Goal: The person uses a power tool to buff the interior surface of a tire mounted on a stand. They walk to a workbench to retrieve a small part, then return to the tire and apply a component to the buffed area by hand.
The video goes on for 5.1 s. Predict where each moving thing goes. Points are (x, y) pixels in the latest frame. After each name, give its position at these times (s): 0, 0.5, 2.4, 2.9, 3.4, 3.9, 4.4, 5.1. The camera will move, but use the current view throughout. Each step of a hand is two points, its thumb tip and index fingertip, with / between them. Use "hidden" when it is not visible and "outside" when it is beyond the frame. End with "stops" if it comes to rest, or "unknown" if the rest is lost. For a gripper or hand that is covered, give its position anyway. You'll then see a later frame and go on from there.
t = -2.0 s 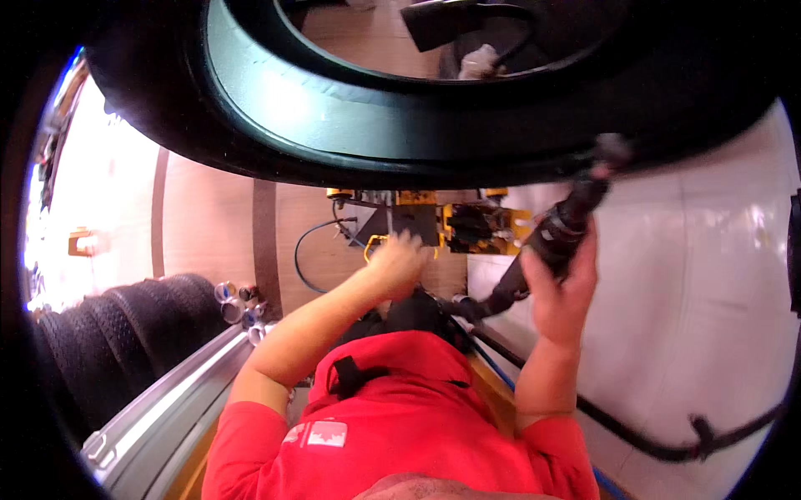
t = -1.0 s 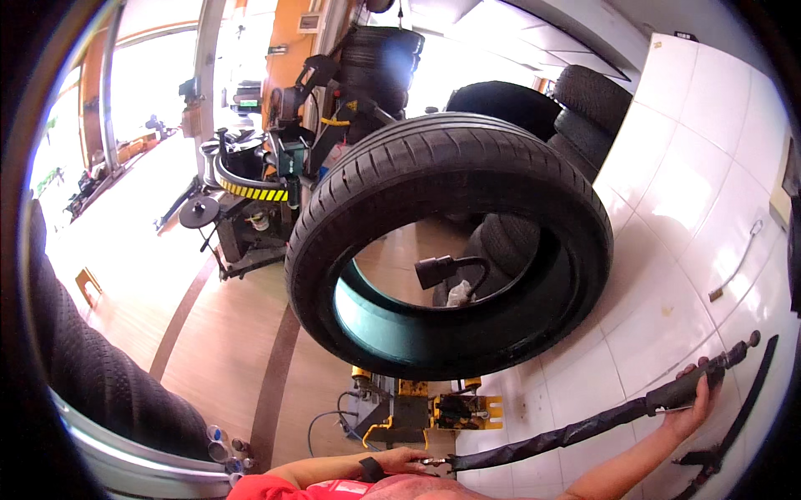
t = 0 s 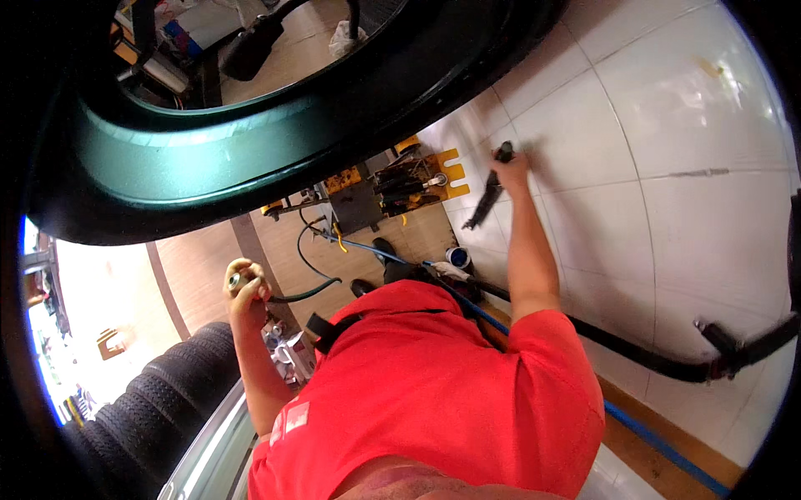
black pneumatic buffing tool: (492, 189) (460, 161) (446, 162) stops
blue air hose with metal coupler: (328, 284) (322, 273) (312, 336) (234, 335) (253, 325) (252, 315) (286, 258) (272, 183)
black air vacuum gun with red ring and ribbed hose: (728, 361) (728, 361) hidden (377, 253) (471, 333) (387, 212) (338, 203) (289, 204)
left hand: (256, 280)/(249, 261) (260, 285)/(252, 271) (359, 281)/(355, 268) (353, 329)/(347, 308) (406, 364)/(399, 349) (405, 302)/(398, 303) (377, 298)/(378, 301) (242, 226)/(241, 222)
right hand: (489, 160)/(494, 158) (452, 168)/(454, 146) unknown

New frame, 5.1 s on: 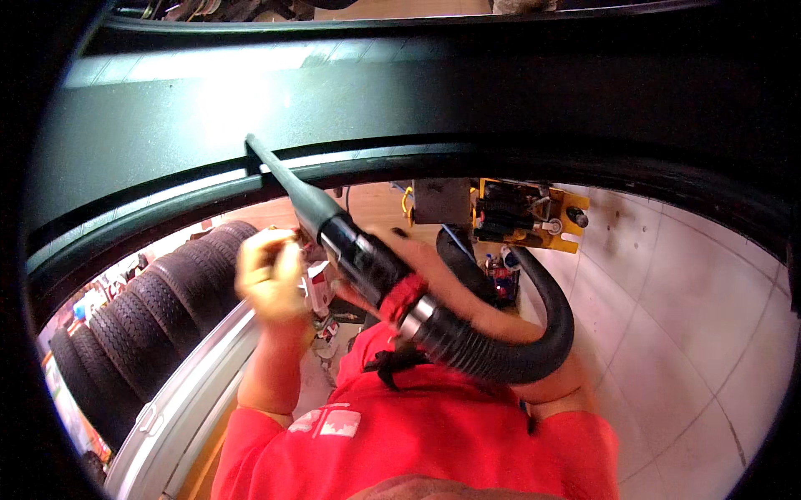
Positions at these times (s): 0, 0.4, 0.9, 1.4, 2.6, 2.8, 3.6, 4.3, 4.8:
blue air hose with metal coupler: (348, 200) (388, 234) (404, 208) (403, 214) (387, 267) (384, 271) (378, 288) (366, 289) (352, 281)
black air vacuum gun with red ring and ribbed hose: (369, 265) (509, 145) (433, 64) (395, 70) (429, 107) (431, 107) (376, 71) (378, 97) (456, 119)
left hand: (286, 245)/(285, 241) (313, 82)/(309, 77) (329, 114)/(322, 106) (328, 113)/(323, 102) (279, 76)/(266, 75) (273, 78)/(261, 75) (314, 103)/(302, 95) (321, 104)/(309, 96) (319, 106)/(309, 103)
right hand: (354, 290)/(349, 254) (451, 166)/(461, 170) (400, 102)/(414, 107) (372, 107)/(396, 104) (410, 136)/(424, 127) (411, 136)/(425, 129) (365, 117)/(375, 113) (348, 127)/(369, 112) (432, 139)/(449, 130)

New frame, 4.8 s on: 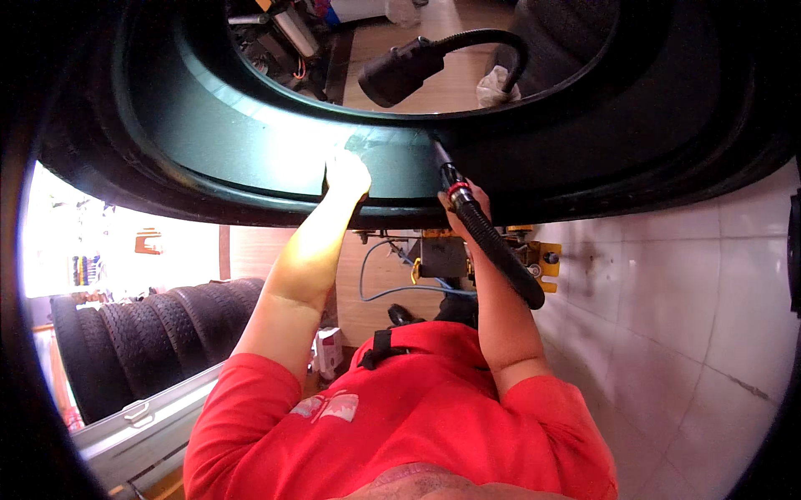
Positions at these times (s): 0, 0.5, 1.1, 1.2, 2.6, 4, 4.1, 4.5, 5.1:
blue air hose with metal coupler: (372, 297) (385, 308) (383, 303) (381, 303) (386, 301) (378, 301) (384, 302) (379, 302) (391, 304)
black air vacuum gun with red ring and ribbed hose: (454, 182) (428, 139) (426, 156) (426, 157) (432, 167) (422, 159) (406, 155) (424, 156) (422, 160)
right hand: (438, 196)/(450, 191) (418, 161)/(430, 171) (416, 184)/(424, 177) (416, 188)/(424, 179) (416, 189)/(424, 184) (411, 184)/(419, 184) (403, 180)/(411, 182) (412, 182)/(421, 175) (408, 186)/(414, 181)

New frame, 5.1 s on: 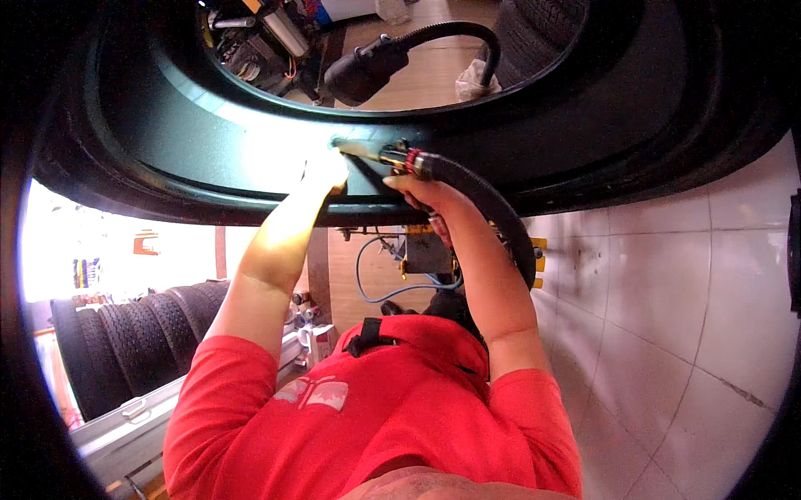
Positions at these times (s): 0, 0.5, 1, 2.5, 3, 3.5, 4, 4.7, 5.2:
blue air hose with metal coupler: (372, 301) (367, 303) (361, 305) (349, 316) (351, 311) (345, 308) (340, 310) (359, 306) (369, 305)
black air vacuum gun with red ring and ribbed hose: (399, 157) (391, 147) (374, 155) (358, 160) (383, 208) (374, 220) (385, 163) (413, 163) (418, 167)
left hand: (340, 173)/(333, 170) (344, 170)/(338, 170) (340, 173)/(335, 171) (352, 175)/(348, 170) (329, 171)/(325, 172) (332, 150)/(330, 146) (343, 184)/(337, 173) (349, 154)/(335, 152) (358, 151)/(339, 147)
right hand: (385, 184)/(392, 178) (374, 179)/(380, 162) (367, 184)/(374, 172) (334, 188)/(344, 195) (372, 230)/(381, 226) (362, 241)/(372, 228) (375, 188)/(383, 190) (403, 187)/(414, 178) (404, 191)/(413, 184)

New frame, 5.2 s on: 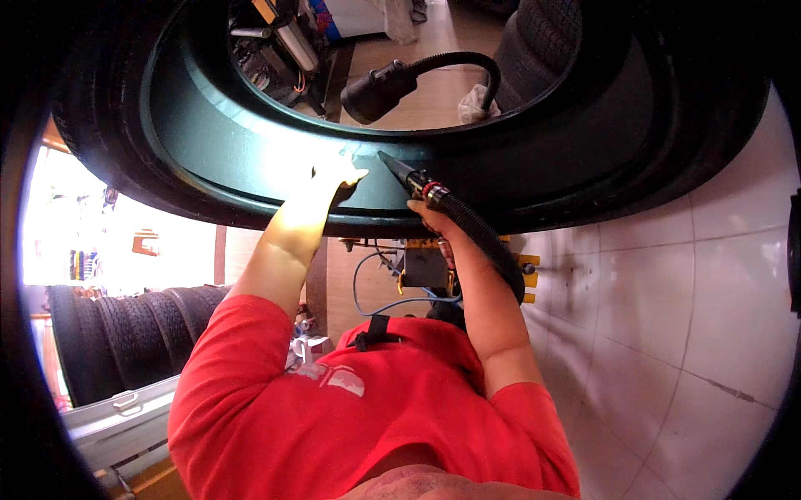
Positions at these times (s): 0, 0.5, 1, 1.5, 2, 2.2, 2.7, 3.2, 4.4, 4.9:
blue air hose with metal coupler: (368, 314) (367, 309) (371, 317) (372, 315) (366, 313) (365, 317) (415, 321) (409, 313) (420, 282) (402, 289)
black air vacuum gun with red ring and ribbed hose: (422, 185) (392, 171) (372, 181) (412, 170) (394, 184) (415, 198) (517, 385) (566, 446) outside outside
left hand: (366, 166)/(347, 162) (365, 197)/(345, 180) (362, 197)/(344, 178) (362, 196)/(344, 179) (365, 193)/(346, 177) (365, 197)/(349, 181) (422, 261)/(432, 241) (488, 391)/(516, 375) (475, 297)/(488, 291) (450, 303)/(460, 292)
right hand: (407, 207)/(416, 201) (382, 193)/(389, 183) (376, 200)/(385, 189) (388, 195)/(395, 183) (386, 205)/(395, 199) (401, 214)/(415, 211) (481, 371)/(483, 354) (537, 390)/(535, 374) outside outside/(680, 497)

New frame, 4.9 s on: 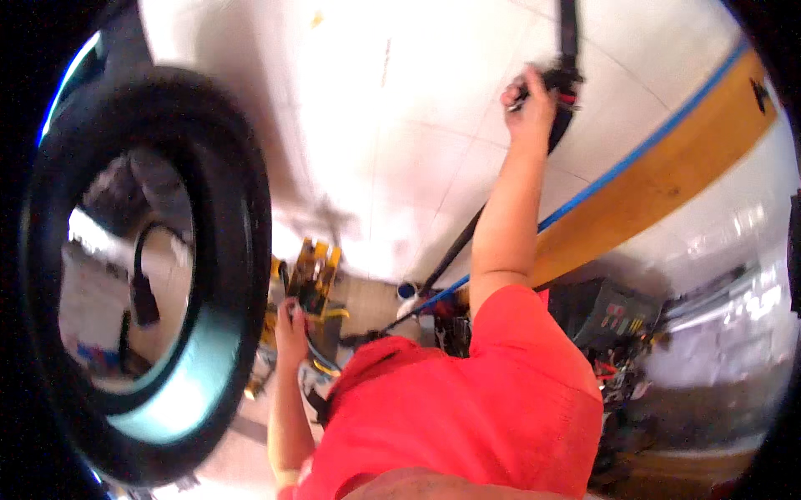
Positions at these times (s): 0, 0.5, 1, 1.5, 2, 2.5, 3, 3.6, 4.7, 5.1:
blue air hose with metal coupler: (323, 366) (360, 368) (363, 382) (364, 386) (316, 402) stops
small metal can: hidden hidden hidden (371, 479) (371, 479) (369, 481) (369, 483) outside (275, 387) (287, 366)
small metal can cap: hidden hidden hidden (371, 480) (371, 480) (369, 483) (370, 485) outside (260, 371) (274, 351)
left hand: (302, 309)/(298, 299) (323, 340)/(310, 331) (419, 488)/(427, 488) (435, 450)/(438, 448) (457, 450)/(459, 447) (433, 429)/(435, 424) (396, 457)/(397, 462) (354, 490)/(332, 497) (310, 396)/(284, 370) (314, 374)/(288, 353)
right hand: (528, 73)/(526, 81) (342, 291)/(344, 288) (338, 245)/(342, 238) (345, 257)/(350, 248) (327, 411)/(327, 403) (369, 469)/(367, 467) (372, 469)/(366, 468) outside/(336, 494) (292, 366)/(277, 368) (303, 348)/(281, 344)

